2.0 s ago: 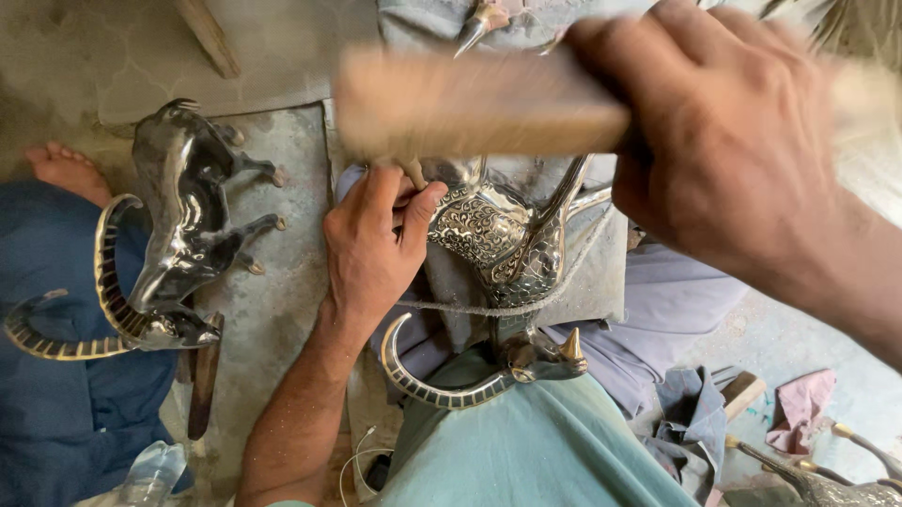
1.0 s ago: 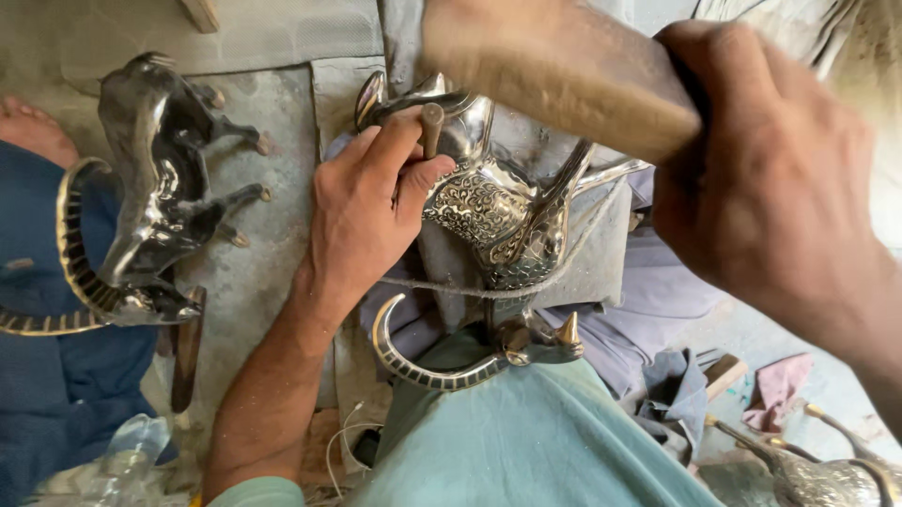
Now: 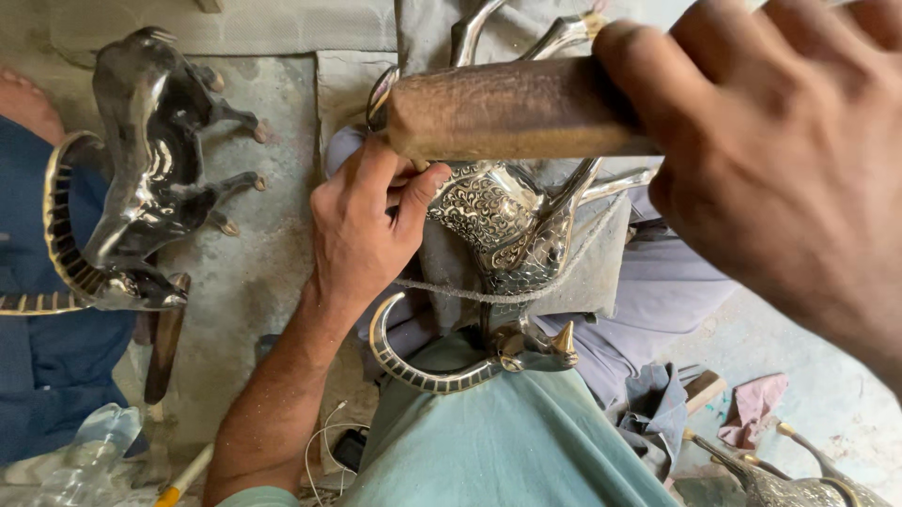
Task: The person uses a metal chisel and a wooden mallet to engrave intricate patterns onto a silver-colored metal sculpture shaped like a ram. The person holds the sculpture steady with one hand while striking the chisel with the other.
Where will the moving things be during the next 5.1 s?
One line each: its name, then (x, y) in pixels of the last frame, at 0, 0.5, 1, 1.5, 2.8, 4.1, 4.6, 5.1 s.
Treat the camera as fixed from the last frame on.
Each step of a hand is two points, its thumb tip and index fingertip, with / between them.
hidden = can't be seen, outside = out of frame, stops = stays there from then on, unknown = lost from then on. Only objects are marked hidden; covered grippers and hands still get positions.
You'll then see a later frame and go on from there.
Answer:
wooden mallet: (606, 107) (607, 98) (625, 84) (738, 77) (629, 216) (601, 238) (624, 228) (689, 186)
metal chisel: (419, 165) (424, 154) (435, 155) (442, 142) (493, 165) hidden (485, 159) (487, 153)
left hand: (442, 165)/(414, 151) (450, 173)/(425, 144) (457, 178)/(428, 157) (463, 173)/(441, 128) (480, 197)/(490, 151) (464, 196)/(491, 158) (483, 182)/(490, 135) (482, 185)/(492, 130)
right hand: (677, 116)/(640, 30) (672, 140)/(674, 33) (690, 156)/(684, 72) (642, 142)/(651, 73) (632, 263)/(676, 192) (622, 289)/(645, 220) (653, 273)/(672, 208) (640, 251)/(696, 192)

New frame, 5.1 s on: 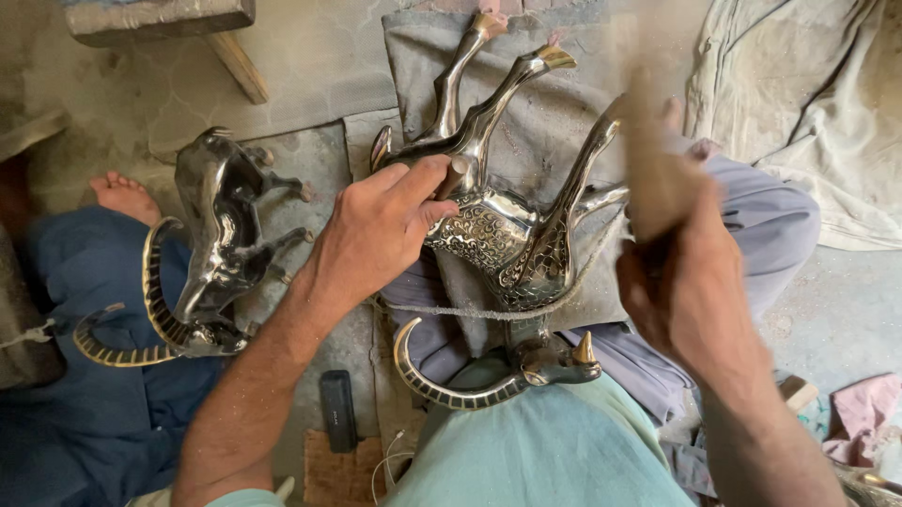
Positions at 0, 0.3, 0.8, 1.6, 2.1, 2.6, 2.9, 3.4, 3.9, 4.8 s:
wooden mallet: (655, 169) (634, 172) (596, 203) (589, 229) (600, 223) (657, 109) (572, 154) (588, 160) (588, 179) (554, 149)
metal chisel: (451, 179) (458, 175) (459, 178) (466, 191) (465, 191) (405, 186) (403, 198) (407, 206) (414, 198) (335, 224)
left hand: (455, 208)/(449, 158) (454, 205)/(453, 159) (438, 205)/(456, 162) (425, 204)/(459, 179) (438, 205)/(461, 175) (423, 206)/(403, 173) (421, 208)/(401, 175) (424, 214)/(406, 177) (428, 213)/(412, 175) (363, 227)/(329, 199)
right hand: (624, 242)/(662, 174) (642, 227)/(640, 161) (645, 236)/(646, 168) (622, 278)/(633, 218) (648, 273)/(649, 214) (615, 202)/(633, 117) (617, 162)/(594, 109) (631, 179)/(602, 108) (630, 191)/(621, 147) (600, 186)/(608, 129)

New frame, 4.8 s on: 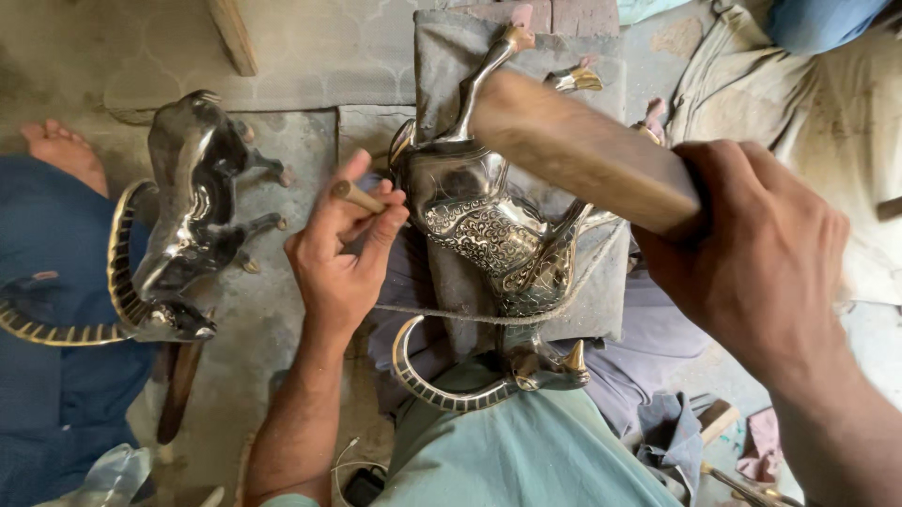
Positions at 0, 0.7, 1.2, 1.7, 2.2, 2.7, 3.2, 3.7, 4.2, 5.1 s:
wooden mallet: (620, 166) (499, 175) (554, 185) (551, 190) (502, 225) (584, 210) (571, 157) (556, 181) (490, 175) (517, 186)
metal chisel: (366, 201) hidden hidden hidden hidden (360, 220) (401, 205) hidden hidden hidden
left hand: (395, 211)/(365, 174) (429, 231)/(413, 214) (437, 236)/(422, 212) (435, 229)/(416, 207) (432, 237)/(416, 211) (379, 215)/(363, 197) (426, 203)/(405, 187) (425, 204)/(412, 200) (423, 211)/(418, 203) (424, 218)/(418, 205)
right hand: (655, 208)/(682, 156) (551, 139)/(539, 102) (557, 170)/(542, 139) (550, 177)/(547, 145) (552, 191)/(529, 152) (616, 212)/(614, 177) (651, 163)/(595, 86) (591, 144)/(524, 78) (568, 149)/(485, 116) (594, 167)/(523, 135)

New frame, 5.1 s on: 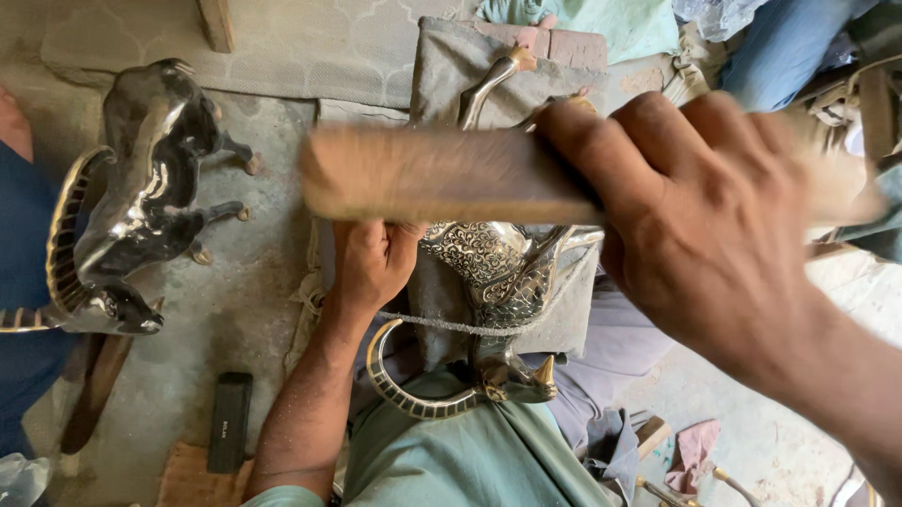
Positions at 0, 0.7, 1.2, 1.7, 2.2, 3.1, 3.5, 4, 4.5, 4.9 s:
wooden mallet: (550, 177) (632, 252) (637, 235) (640, 234) (612, 247) (637, 259) (606, 265) (601, 285) (627, 280) (631, 279)
metal chisel: hidden (359, 197) (481, 158) (511, 182) (511, 186) (512, 191) (515, 193) (507, 157) (521, 197) (521, 196)
left hand: (425, 204)/(419, 191) (389, 192)/(366, 180) (488, 189)/(490, 139) (502, 206)/(518, 168) (502, 209)/(521, 167) (483, 209)/(517, 176) (477, 205)/(518, 183) (504, 189)/(519, 149) (493, 203)/(528, 180) (489, 202)/(531, 180)
right hand: (623, 171)/(566, 131) (579, 234)/(587, 182) (607, 304)/(648, 256) (634, 292)/(699, 237) (623, 302)/(670, 235) (618, 319)/(668, 261) (605, 327)/(661, 274) (592, 347)/(628, 306) (578, 314)/(620, 292) (602, 315)/(642, 289)

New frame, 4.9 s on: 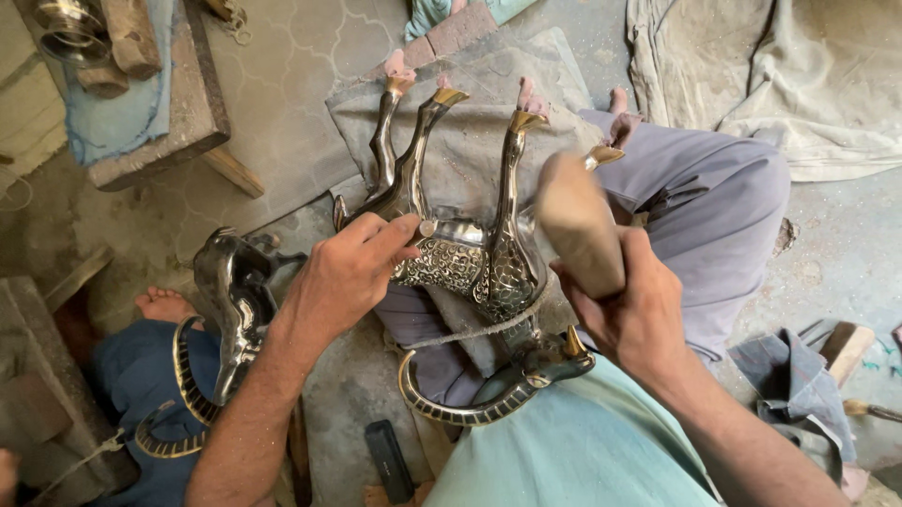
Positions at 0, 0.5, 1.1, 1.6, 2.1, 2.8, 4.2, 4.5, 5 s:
wooden mallet: (584, 232) (542, 264) (551, 265) (558, 259) (557, 253) (677, 273) (610, 166) (559, 178) (595, 153)
metal chisel: (423, 232) (428, 231) (433, 230) (431, 236) (419, 236) (376, 342) (430, 192) (448, 205) (447, 208)
engraved silver ram sculpture: (469, 265) (469, 265) (469, 265) (469, 265) (469, 265) (469, 265) (450, 258) (440, 261) (440, 261)
left hand: (404, 252)/(416, 218) (405, 253)/(420, 221) (403, 252)/(427, 221) (404, 246)/(431, 220) (393, 247)/(409, 223) (392, 334)/(380, 327) (438, 219)/(416, 196) (430, 224)/(446, 198) (435, 227)/(444, 196)
right hand: (579, 281)/(596, 237) (580, 298)/(595, 244) (591, 305)/(597, 256) (587, 294)/(602, 251) (587, 300)/(609, 267) (648, 307)/(664, 293) (612, 232)/(622, 175) (604, 207)/(591, 163) (593, 217)/(602, 174)

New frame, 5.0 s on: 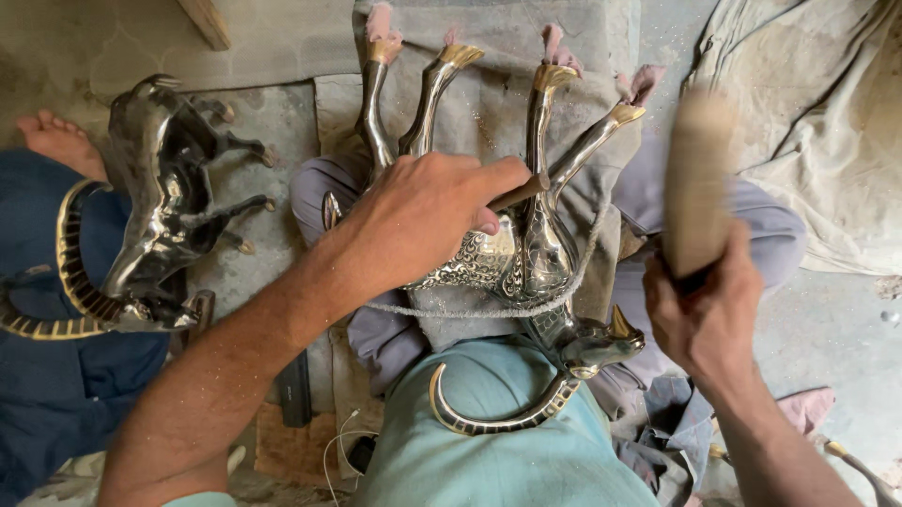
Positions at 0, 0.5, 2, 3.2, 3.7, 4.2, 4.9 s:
wooden mallet: (698, 197) (706, 182) (683, 205) (628, 227) (721, 172) (613, 215) (643, 183)
metal chisel: (516, 194) (513, 182) (518, 201) (489, 204) (504, 204) (496, 211) (479, 208)
left hand: (492, 210)/(518, 179) (499, 212)/(501, 177) (480, 200)/(514, 185) (479, 234)/(486, 186) (476, 225)/(492, 191) (459, 227)/(484, 203) (461, 234)/(468, 196)
right hand: (658, 262)/(692, 223) (680, 248)/(716, 212) (649, 261)/(665, 217) (661, 245)/(675, 206) (633, 221)/(671, 193) (628, 228)/(644, 203) (648, 216)/(674, 183)

